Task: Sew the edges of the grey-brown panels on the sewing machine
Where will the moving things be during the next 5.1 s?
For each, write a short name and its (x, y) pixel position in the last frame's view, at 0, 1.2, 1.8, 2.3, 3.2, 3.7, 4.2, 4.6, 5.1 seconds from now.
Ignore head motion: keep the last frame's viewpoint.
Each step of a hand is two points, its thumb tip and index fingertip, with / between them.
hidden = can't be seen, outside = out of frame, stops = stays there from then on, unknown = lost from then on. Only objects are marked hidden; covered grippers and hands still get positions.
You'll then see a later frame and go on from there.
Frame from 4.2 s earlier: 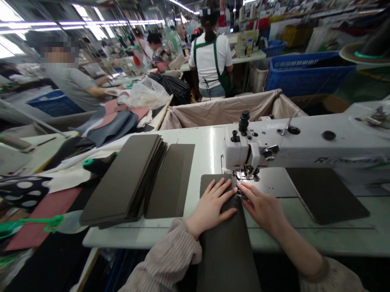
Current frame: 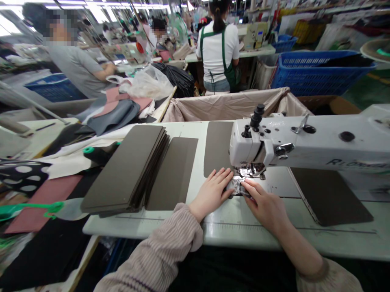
grey-brown panel: (219, 148) (219, 147) (217, 148) (204, 243) (214, 215) (215, 217) (219, 215) (227, 258) (82, 167)
small thread snips: (246, 195) (246, 195) (246, 195) (239, 224) (288, 257) (275, 251) (288, 242) (305, 220) (311, 219)
left hand: (234, 191)/(235, 174) (235, 189)/(236, 171) (237, 195)/(231, 170) outside (269, 253)/(270, 253) (270, 265)/(267, 267) (191, 236)/(201, 223) (162, 226)/(161, 220) outside
right hand: (248, 196)/(242, 183) (249, 196)/(242, 183) (251, 197)/(243, 184) (248, 224)/(234, 206) (289, 266)/(287, 266) (279, 258)/(279, 261) (282, 245)/(273, 232) (292, 223)/(285, 216) (294, 224)/(285, 206)

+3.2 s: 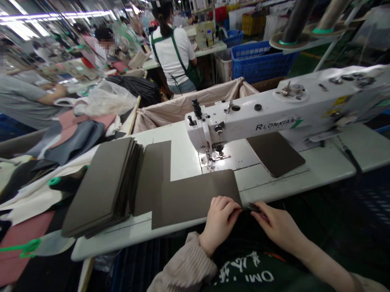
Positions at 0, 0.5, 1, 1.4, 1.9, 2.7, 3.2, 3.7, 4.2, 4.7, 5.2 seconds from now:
grey-brown panel: (194, 199) (193, 199) (197, 197) (205, 224) (47, 190) (97, 183) stops
grey-brown panel: (275, 153) (275, 153) (275, 153) (275, 153) (275, 153) (257, 160) (215, 220) (211, 212) (208, 211) stops
small thread snips: (254, 208) (246, 209) (248, 196) (250, 175) (255, 174) (257, 197) (217, 180) (218, 174) stops
left hand: (239, 210)/(240, 210) (238, 217)/(237, 220) (175, 221)/(182, 208) (139, 215)/(141, 214) outside (160, 200)/(163, 183) (212, 207)/(212, 192) (208, 184)/(207, 169) (210, 186)/(209, 167) stops
right hand: (255, 214)/(255, 215) (248, 211)/(250, 215) (245, 200)/(238, 194) (242, 179)/(241, 178) (245, 181)/(241, 171) (255, 200)/(248, 198) (216, 183)/(209, 177) (221, 175)/(213, 165) stops

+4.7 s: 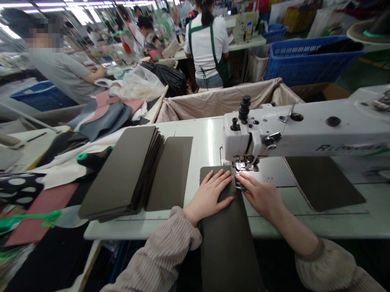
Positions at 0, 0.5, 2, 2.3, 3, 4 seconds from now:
grey-brown panel: (226, 227) (225, 225) (219, 181) (218, 171) (214, 158) (212, 143)
left hand: (233, 199)/(236, 178) (232, 197)/(236, 177) (230, 193)/(235, 179) (230, 194)/(235, 179) (229, 192)/(234, 179) (231, 183)/(231, 165)

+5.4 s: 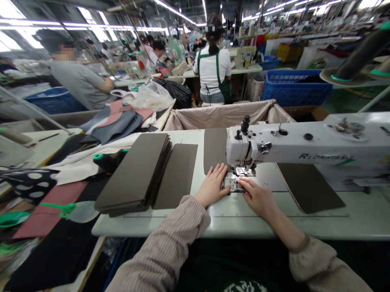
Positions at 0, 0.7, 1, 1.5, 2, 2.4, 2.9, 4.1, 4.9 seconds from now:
grey-brown panel: (216, 150) (199, 218) (217, 199) (218, 201) (219, 202) (219, 201) (219, 201) (243, 219) (128, 154)
small thread snips: (242, 191) (244, 223) (283, 227) (278, 241) (275, 240) (271, 236) (270, 238) (305, 205) (225, 247)
left hand: (230, 186)/(229, 167) (169, 260)/(197, 258) (224, 239)/(229, 213) (257, 232)/(257, 234) (258, 234)/(260, 235) (260, 232)/(260, 234) (258, 232)/(259, 233) (189, 206)/(189, 202) (111, 190)/(124, 177)
right hand: (246, 191)/(238, 181) (250, 224)/(237, 210) (278, 228)/(269, 220) (275, 244)/(274, 244) (276, 244)/(276, 246) (274, 242)/(274, 245) (272, 243)/(273, 247) (293, 206)/(289, 209) (239, 244)/(217, 228)

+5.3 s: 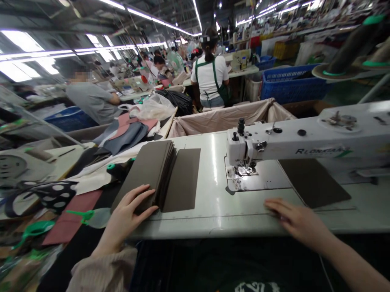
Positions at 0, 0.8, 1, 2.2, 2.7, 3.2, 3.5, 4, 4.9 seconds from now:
grey-brown panel: (313, 182) (303, 179) (269, 212) (234, 223) (234, 221) (233, 220) (232, 219) (229, 202) (225, 182)
small thread snips: (276, 214) (320, 216) (280, 267) (246, 189) stops
left hand: (154, 206)/(155, 191) (216, 205)/(220, 190) (230, 210)/(239, 198) (241, 201)/(239, 179) (241, 201)/(239, 179) (240, 199)/(239, 179) (239, 197)/(239, 180) (236, 194)/(239, 180) (235, 193)/(238, 181)
right hand: (283, 218)/(266, 206) (322, 218)/(302, 207) (281, 264)/(264, 259) (248, 189)/(239, 178) stops

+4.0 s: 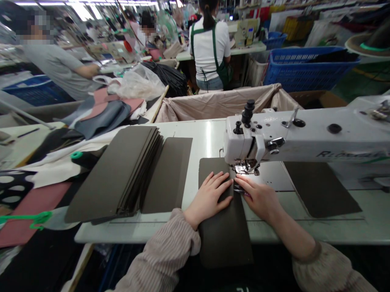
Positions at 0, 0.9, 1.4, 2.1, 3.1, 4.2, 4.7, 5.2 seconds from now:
grey-brown panel: (222, 208) (219, 182) (217, 167) (213, 155) (213, 146) (210, 178) (193, 227) (209, 215)
small thread snips: (242, 191) (242, 191) (243, 192) (243, 192) (242, 191) (245, 191) (251, 229) (305, 252)
left hand: (232, 198)/(236, 182) (230, 196)/(235, 182) (228, 194)/(234, 181) (229, 192)/(233, 181) (230, 186)/(231, 168) (240, 228)/(231, 193) (142, 285)/(178, 277) (264, 239)/(267, 222)
right hand: (246, 191)/(235, 179) (246, 191)/(235, 179) (247, 192)/(235, 179) (247, 192)/(235, 179) (247, 192)/(236, 180) (248, 192)/(238, 182) (256, 231)/(240, 215) (293, 248)/(290, 246)

